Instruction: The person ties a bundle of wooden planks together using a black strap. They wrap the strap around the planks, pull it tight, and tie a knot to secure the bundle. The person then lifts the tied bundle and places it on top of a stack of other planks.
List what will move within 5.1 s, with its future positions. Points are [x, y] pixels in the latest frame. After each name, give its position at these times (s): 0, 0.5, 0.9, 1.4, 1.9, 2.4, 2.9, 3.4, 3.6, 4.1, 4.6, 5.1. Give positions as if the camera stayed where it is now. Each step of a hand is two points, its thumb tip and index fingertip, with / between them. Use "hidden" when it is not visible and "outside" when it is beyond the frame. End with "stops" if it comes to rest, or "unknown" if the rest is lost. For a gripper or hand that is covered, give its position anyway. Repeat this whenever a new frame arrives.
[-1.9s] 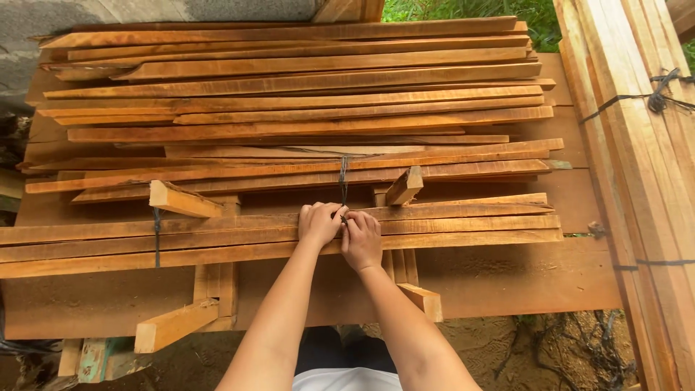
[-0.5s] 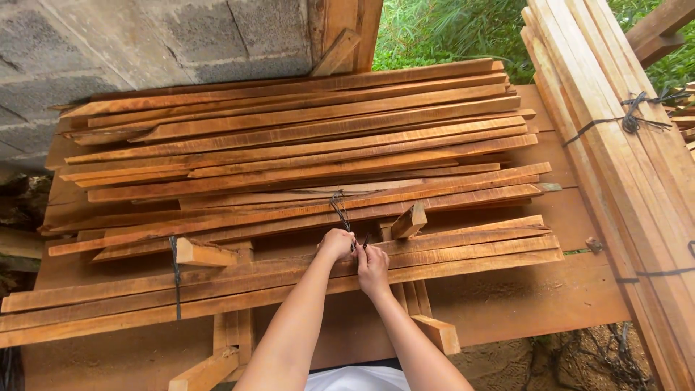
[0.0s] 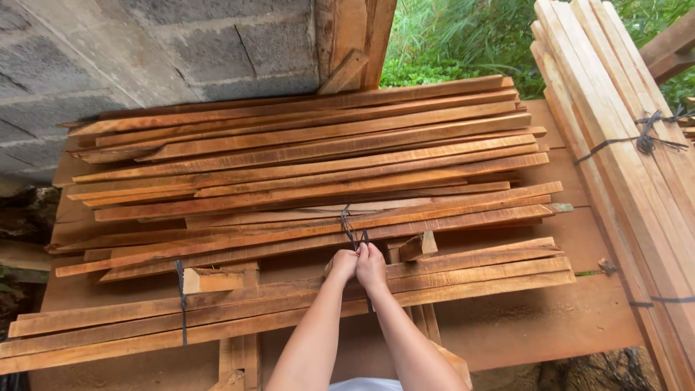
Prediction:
black strap: [358, 244] [359, 258] [352, 245] [355, 252] [362, 251] [361, 255] [361, 252] [363, 255] [362, 260] stops
left hand: [355, 253]/[360, 258] [357, 252]/[364, 261] [347, 246]/[352, 252] [345, 248]/[351, 253] [355, 261]/[366, 250] [357, 261]/[358, 255] [356, 259]/[357, 258] [355, 256]/[358, 257] [355, 258]/[356, 256] [351, 251]/[350, 251] [354, 245]/[340, 243] [366, 249]/[363, 256]
right hand: [363, 245]/[357, 256] [365, 269]/[357, 280] [359, 245]/[353, 248] [355, 257]/[356, 256] [358, 250]/[356, 263] [359, 253]/[358, 261] [363, 260]/[356, 253] [362, 265]/[364, 266] [365, 263]/[364, 259] [375, 272]/[365, 269] [365, 286]/[370, 280] [355, 283]/[361, 282]

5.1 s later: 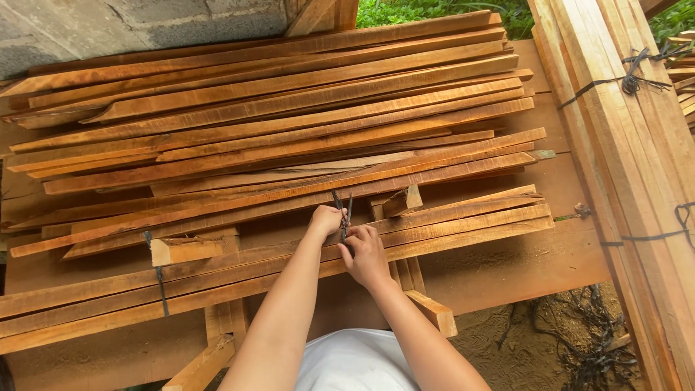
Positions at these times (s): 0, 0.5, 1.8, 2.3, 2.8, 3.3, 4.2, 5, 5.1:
bundle of wooden planks: [289, 265] [288, 264] [294, 262] [288, 265] [287, 285] [294, 294] stops
black strap: [344, 228] [345, 227] [349, 214] [349, 214] [366, 249] [374, 271] [377, 272] stops
left hand: [349, 212]/[347, 219] [346, 211]/[345, 216] [285, 226]/[280, 243] [282, 235]/[278, 248] [285, 265]/[278, 258] [291, 284]/[282, 277] [296, 311]/[284, 274] [303, 315]/[288, 278] [303, 314]/[287, 276]
right hand: [339, 247]/[345, 246] [334, 242]/[348, 251] [303, 237]/[320, 230] [297, 248]/[328, 241] [307, 287]/[328, 250] [317, 313]/[328, 270] [319, 309]/[330, 269] stops

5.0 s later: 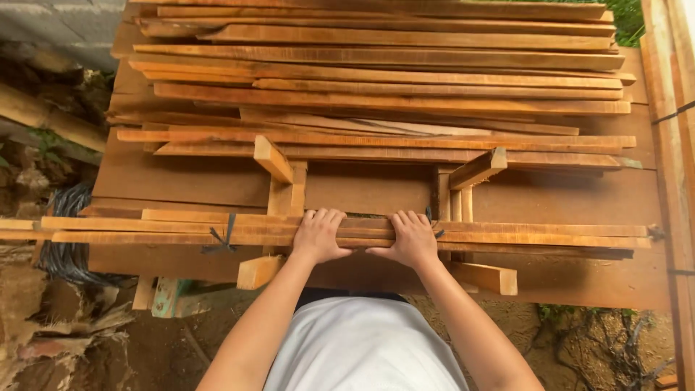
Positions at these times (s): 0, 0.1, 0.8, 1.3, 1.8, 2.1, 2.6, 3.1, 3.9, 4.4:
bundle of wooden planks: [345, 234] [346, 232] [347, 230] [344, 233] [348, 205] [346, 201] [345, 203] [348, 202] stops
black strap: [435, 231] [435, 229] [408, 254] [419, 244] [414, 189] [413, 188] [411, 188] hidden hidden hidden
left hand: [350, 253]/[343, 216] [350, 251]/[343, 215] [353, 252]/[348, 216] [316, 230]/[321, 243] [325, 202]/[322, 215] [325, 193]/[325, 208] [319, 187]/[324, 209] [365, 226]/[355, 185] [365, 195]/[351, 182] [362, 196]/[351, 186]
right hand: [370, 251]/[389, 218] [371, 250]/[388, 216] [358, 233]/[385, 228] [363, 231]/[370, 230] [365, 230]/[371, 184] [369, 227]/[371, 180] [365, 228]/[366, 181] [369, 209]/[382, 179] [385, 185]/[399, 185] [387, 189]/[389, 183]

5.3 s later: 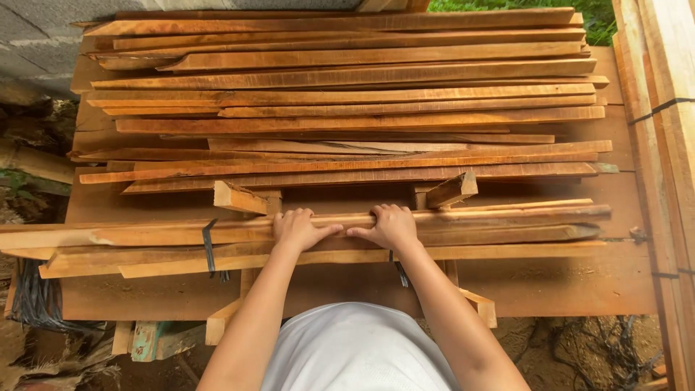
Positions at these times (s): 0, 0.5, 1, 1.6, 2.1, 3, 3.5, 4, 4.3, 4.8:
bundle of wooden planks: [329, 238] [322, 270] [321, 269] [320, 268] [318, 273] [317, 271] [318, 277] [320, 272] [319, 279] [325, 271]
black strap: [399, 268] [371, 244] [369, 245] [368, 243] [393, 278] [393, 277] [375, 245] [393, 272] [392, 280] [397, 271]
left hand: [341, 226]/[313, 218] [333, 289]/[313, 253] [312, 288]/[311, 256] [312, 288]/[312, 253] [322, 276]/[336, 293] [337, 260]/[346, 270] [347, 272]/[356, 285] [413, 242]/[398, 248] [418, 255]/[391, 261] [417, 253]/[393, 255]
right hand: [349, 232]/[373, 216] [356, 290]/[369, 252] [366, 288]/[374, 256] [346, 290]/[366, 255] [339, 290]/[363, 260] [337, 290]/[371, 264] [362, 280]/[366, 257] [418, 261]/[402, 282] [425, 248]/[399, 268] [435, 241]/[405, 258]

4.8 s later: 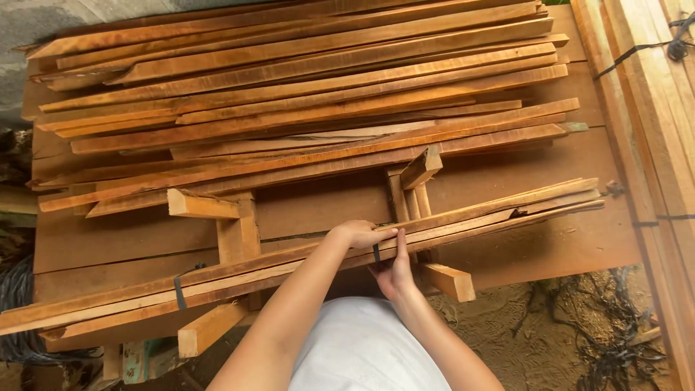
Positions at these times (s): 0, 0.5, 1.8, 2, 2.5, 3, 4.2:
bundle of wooden planks: [304, 262] [301, 265] [273, 282] [278, 280] [275, 278] [273, 280] [293, 274]
black strap: [377, 252] [374, 261] [370, 266] [374, 270] [373, 266] [372, 270] [385, 265]
left hand: [394, 230]/[374, 237] [393, 242]/[374, 240] [215, 275]/[246, 280] [221, 264]/[247, 278] [220, 262]/[251, 280] [237, 266]/[252, 287] [257, 253]/[246, 277]
right hand: [407, 215]/[384, 238] [412, 226]/[388, 240] [238, 283]/[259, 276] [246, 278]/[261, 268] [240, 276]/[260, 272] [238, 276]/[250, 269] [364, 260]/[366, 248]

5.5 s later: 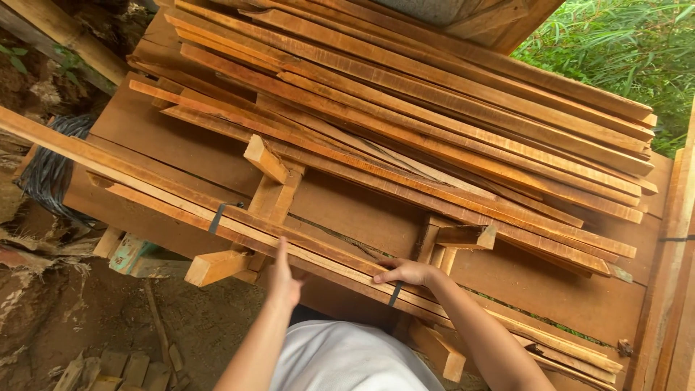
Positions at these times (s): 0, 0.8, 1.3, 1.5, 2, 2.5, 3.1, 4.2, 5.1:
bundle of wooden planks: [312, 256] [313, 256] [313, 233] [316, 224] [319, 225] [314, 226] [311, 222] [324, 231] [317, 218]
black strap: [395, 293] [397, 291] [396, 241] [396, 224] [403, 226] [401, 232] [401, 230] [392, 256] [411, 230]
left hand: [285, 230]/[282, 255] [264, 210]/[268, 238] [278, 214]/[281, 223] [266, 203]/[283, 215] [260, 212]/[276, 224] [251, 204]/[269, 222] [255, 201]/[273, 215] [297, 220]/[306, 234] [302, 207]/[311, 225]
right hand: [374, 279]/[378, 267] [358, 274]/[367, 255] [361, 277]/[379, 230] [362, 272]/[380, 224] [369, 273]/[380, 221] [313, 213]/[343, 211] [303, 203]/[307, 201] [392, 284]/[390, 227] [321, 213]/[335, 207]

